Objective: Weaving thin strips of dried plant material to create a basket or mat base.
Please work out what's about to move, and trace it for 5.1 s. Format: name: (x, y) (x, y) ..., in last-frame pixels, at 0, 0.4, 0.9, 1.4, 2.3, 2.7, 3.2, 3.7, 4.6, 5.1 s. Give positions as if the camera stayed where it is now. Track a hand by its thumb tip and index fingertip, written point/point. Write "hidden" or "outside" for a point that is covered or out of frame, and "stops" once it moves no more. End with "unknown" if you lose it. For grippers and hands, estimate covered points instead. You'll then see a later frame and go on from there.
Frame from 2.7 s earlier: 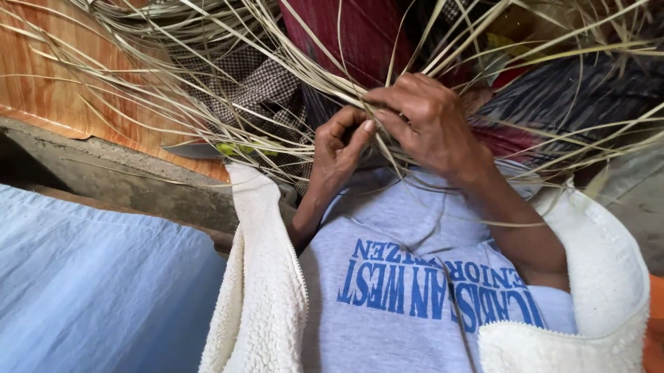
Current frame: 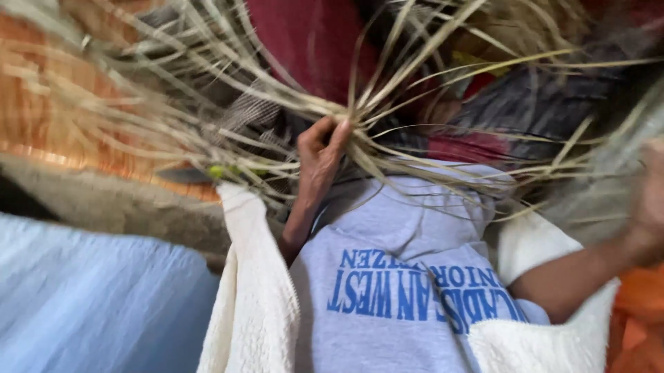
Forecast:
left hand: (348, 127)/(352, 134) (331, 122)/(331, 138) (338, 117)/(337, 133) (342, 116)/(340, 132) (342, 120)/(340, 138) (330, 104)/(348, 120) (347, 123)/(346, 130) (342, 126)/(343, 135) (334, 126)/(337, 135) (333, 128)/(340, 130)
right hand: (654, 151)/(653, 148) (611, 32)/(619, 52) (575, 38)/(568, 30) (516, 90)/(520, 72) (517, 66)/(518, 56) (559, 58)/(555, 58) (551, 55)/(551, 56) (563, 57)/(562, 62) (582, 64)/(575, 70) (583, 67)/(579, 67)

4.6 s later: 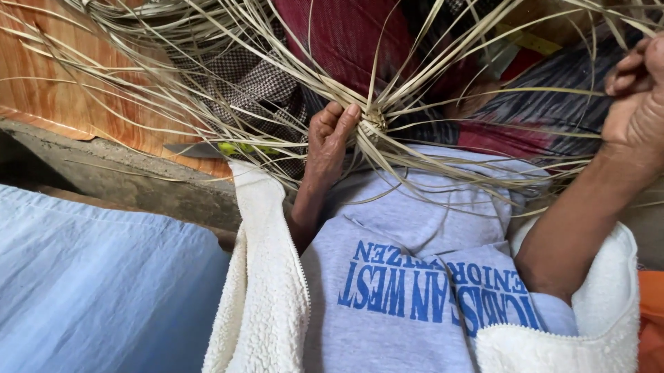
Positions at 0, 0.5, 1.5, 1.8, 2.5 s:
left hand: (353, 112)/(356, 122) (352, 113)/(360, 116) (362, 125)/(359, 118) (358, 124)/(358, 115) (349, 123)/(353, 124)

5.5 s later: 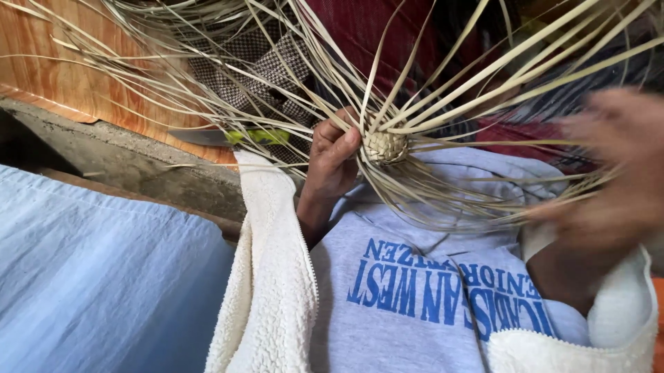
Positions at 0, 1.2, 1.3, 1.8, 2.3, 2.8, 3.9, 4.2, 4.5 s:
woven straw base with long loose strips: (385, 146) (400, 141) (403, 147) (407, 151) (416, 160) (421, 165) (416, 165) stops
left hand: (357, 135)/(362, 133) (387, 160)/(387, 140) (384, 163)/(386, 140) (393, 167)/(390, 150) (397, 179)/(402, 156) (399, 184)/(408, 163) (394, 179)/(404, 162) (396, 177)/(403, 159) (386, 173)/(396, 168)
right hand: (477, 227)/(521, 128) (427, 166)/(442, 128) (428, 159)/(444, 116) (416, 178)/(440, 175) (446, 183)/(429, 153) (453, 186)/(436, 157) (445, 183)/(433, 163) (445, 179)/(435, 160) (442, 175)/(428, 157)

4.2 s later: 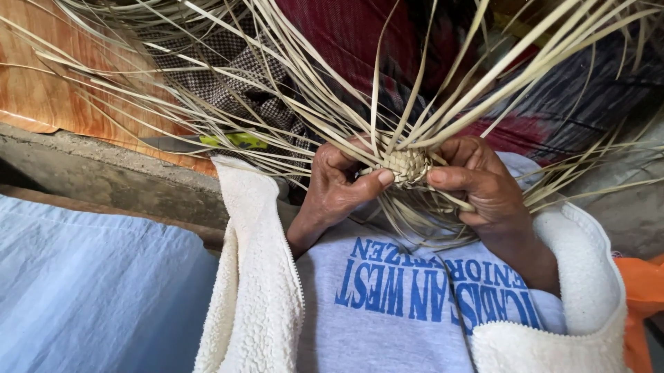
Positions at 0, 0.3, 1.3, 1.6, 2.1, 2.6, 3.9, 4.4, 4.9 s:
left hand: (387, 181)/(394, 163) (377, 178)/(386, 173) (379, 173)/(388, 161) (378, 170)/(387, 158) (377, 166)/(386, 156) (377, 163)/(383, 154) (379, 170)/(381, 161) (375, 172)/(379, 170) (381, 175)/(380, 164)
right hand: (436, 180)/(426, 162) (433, 178)/(418, 159) (428, 187)/(424, 164) (428, 186)/(424, 166) (426, 184)/(424, 165) (430, 172)/(420, 159) (422, 167)/(431, 172) stops

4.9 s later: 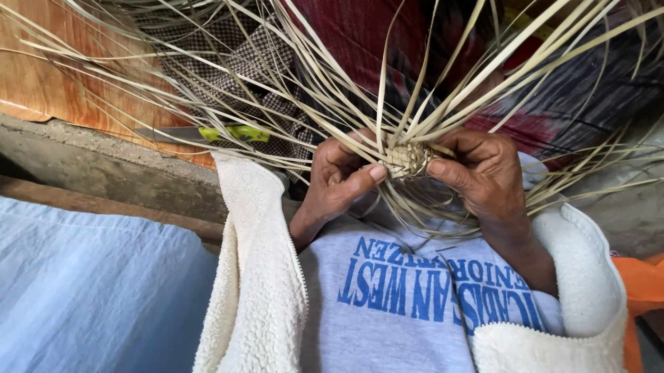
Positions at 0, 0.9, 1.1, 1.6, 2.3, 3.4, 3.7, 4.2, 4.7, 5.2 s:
left hand: (387, 175)/(387, 164) (367, 175)/(381, 166) (373, 180)/(385, 164) (378, 173)/(387, 161) (380, 165)/(382, 160) (386, 160)/(391, 158) (389, 165)/(391, 157) (367, 170)/(380, 163) (385, 170)/(388, 162) (385, 167)/(388, 159)

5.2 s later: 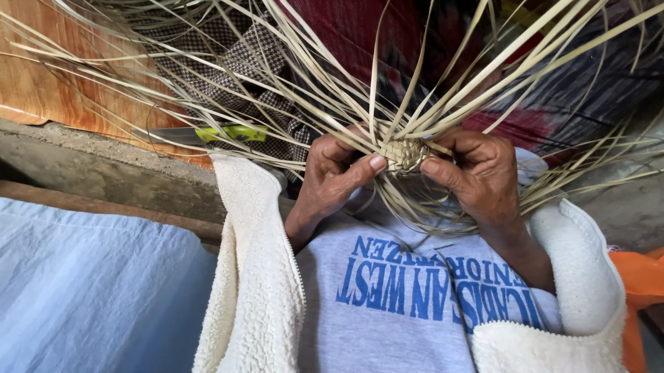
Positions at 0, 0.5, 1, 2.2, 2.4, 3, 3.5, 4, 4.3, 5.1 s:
left hand: (381, 168)/(384, 159) (389, 158)/(388, 157) (395, 157)/(390, 166) (397, 163)/(373, 177) (388, 160)/(384, 161) (382, 161)/(393, 152) (391, 167)/(389, 155) (392, 162)/(391, 151) (396, 156)/(397, 152) (383, 156)/(386, 141)
right hand: (423, 167)/(437, 174) (422, 169)/(434, 173) (421, 166)/(431, 173) (419, 166)/(431, 170) (419, 165)/(431, 169) (423, 157)/(432, 168) (424, 156)/(436, 166) (428, 152)/(438, 163) (426, 155)/(437, 165) (428, 149)/(438, 158)

